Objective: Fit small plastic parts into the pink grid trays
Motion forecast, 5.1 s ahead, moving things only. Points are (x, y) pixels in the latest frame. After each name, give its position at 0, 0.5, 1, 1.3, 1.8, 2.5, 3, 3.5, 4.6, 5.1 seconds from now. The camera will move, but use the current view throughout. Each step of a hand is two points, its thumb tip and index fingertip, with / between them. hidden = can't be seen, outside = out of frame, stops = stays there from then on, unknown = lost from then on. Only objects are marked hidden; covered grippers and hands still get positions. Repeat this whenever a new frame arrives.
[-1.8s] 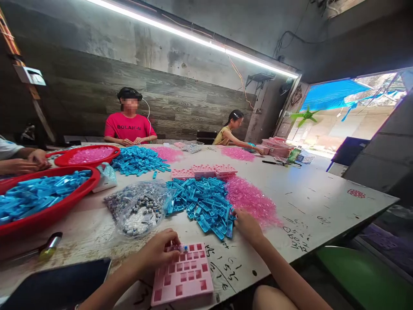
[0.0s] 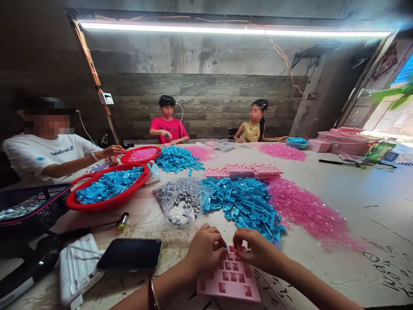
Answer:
left hand: (224, 250)/(227, 250) (224, 251)/(227, 251) (224, 252)/(226, 248) (223, 252)/(225, 247) (223, 252)/(225, 247) (224, 250)/(227, 249) (223, 248)/(226, 251) (224, 249)/(226, 251) (198, 213)/(203, 213) (235, 251)/(228, 226)
right hand: (243, 251)/(238, 252) (244, 251)/(237, 251) (240, 246)/(234, 245) (231, 247)/(228, 246) (230, 250)/(227, 251) (226, 251)/(224, 252) (226, 253)/(223, 252) (226, 253)/(225, 253) (240, 249)/(234, 242) (231, 253)/(223, 251)

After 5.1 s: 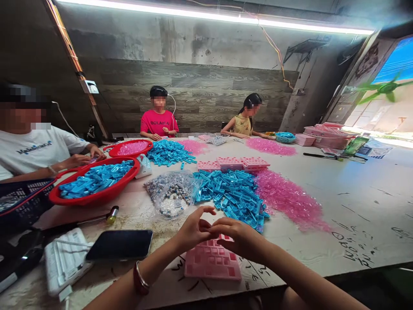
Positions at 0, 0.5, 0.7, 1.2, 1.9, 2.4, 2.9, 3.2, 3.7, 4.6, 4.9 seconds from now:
left hand: (220, 237)/(216, 214) (211, 238)/(213, 235) (211, 239)/(213, 236) (211, 239)/(214, 235) (211, 238)/(214, 235) (211, 240)/(214, 235) (211, 240)/(214, 236) (211, 240)/(214, 236) (210, 242)/(213, 238) (204, 237)/(205, 234) (207, 238)/(209, 232)
right hand: (218, 239)/(210, 237) (222, 236)/(219, 236) (221, 238)/(218, 238) (220, 237)/(216, 240) (220, 238)/(215, 238) (222, 238)/(216, 240) (226, 239)/(218, 237) (230, 228)/(224, 224) (273, 212)/(268, 211) (215, 234)/(214, 234) (215, 235)/(214, 236)

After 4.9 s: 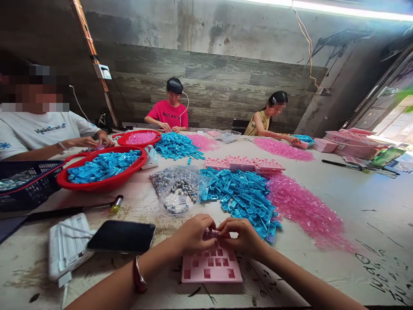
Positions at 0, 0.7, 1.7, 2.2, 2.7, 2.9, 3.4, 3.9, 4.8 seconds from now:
left hand: (213, 241)/(214, 234) (218, 237)/(218, 238) (216, 236)/(215, 242) (201, 203)/(201, 209) unknown
right hand: (221, 239)/(220, 241) (219, 238)/(218, 243) (220, 238)/(219, 243) (226, 244)/(216, 242) (230, 245)/(217, 240) (231, 245)/(218, 239) (231, 242)/(221, 228) (228, 236)/(222, 230) (233, 247)/(229, 248)

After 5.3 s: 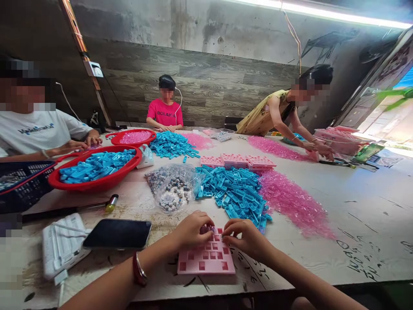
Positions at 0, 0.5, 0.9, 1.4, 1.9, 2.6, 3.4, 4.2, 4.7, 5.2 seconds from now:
right hand: (226, 238)/(221, 241) (272, 211)/(263, 204) (269, 211)/(264, 211) (274, 212)/(268, 210) (230, 230)/(220, 225) (220, 233)/(215, 232) (223, 235)/(217, 234) (221, 239)/(216, 236) (221, 234)/(219, 231) (222, 234)/(217, 235)

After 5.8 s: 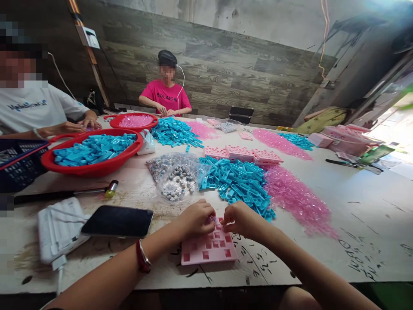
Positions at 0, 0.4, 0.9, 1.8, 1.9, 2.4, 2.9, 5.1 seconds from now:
pink grid tray: (208, 242) (208, 242) (209, 243) (209, 243) (209, 242) (209, 244) (207, 242) (208, 229)
left hand: (212, 224)/(214, 222) (213, 224)/(213, 222) (225, 227)/(221, 227) (226, 227)/(227, 226) (227, 227)/(228, 229) (225, 228)/(224, 232) (223, 228)/(225, 228) (185, 190)/(190, 188)

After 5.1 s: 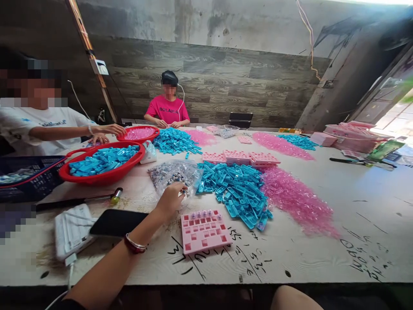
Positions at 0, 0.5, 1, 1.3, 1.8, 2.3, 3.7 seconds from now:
pink grid tray: (205, 231) (207, 234) (207, 234) (206, 234) (205, 234) (205, 235) (194, 250)
left hand: (182, 194)/(188, 192) (211, 218)/(218, 220) (215, 220)/(219, 220) (213, 216)/(218, 219) (216, 219)/(217, 220) (217, 220)/(217, 224) (206, 235)/(206, 234)

